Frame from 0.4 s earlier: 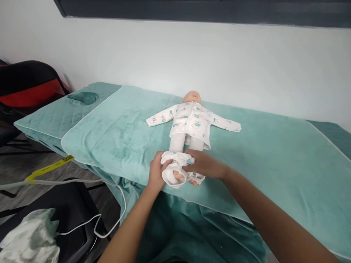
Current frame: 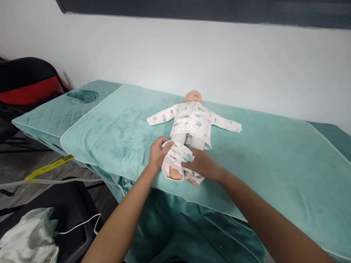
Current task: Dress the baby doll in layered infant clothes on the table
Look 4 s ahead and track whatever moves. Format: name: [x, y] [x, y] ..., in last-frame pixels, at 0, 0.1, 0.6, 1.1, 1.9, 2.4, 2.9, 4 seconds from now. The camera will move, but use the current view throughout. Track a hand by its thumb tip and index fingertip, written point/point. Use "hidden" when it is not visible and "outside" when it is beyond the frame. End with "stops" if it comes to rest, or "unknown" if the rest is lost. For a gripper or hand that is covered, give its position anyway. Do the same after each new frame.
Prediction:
left hand: [172, 143]/[169, 146] [171, 138]/[169, 145] [168, 125]/[168, 134] [176, 128]/[173, 131] [174, 132]/[175, 130] [159, 127]/[161, 133] [161, 125]/[161, 127] [170, 143]/[169, 141]
right hand: [183, 163]/[183, 159] [183, 161]/[184, 159] [188, 150]/[189, 147] [196, 139]/[195, 138] [232, 130]/[233, 134] [222, 150]/[222, 149] [220, 153]/[218, 152] [196, 152]/[203, 153]

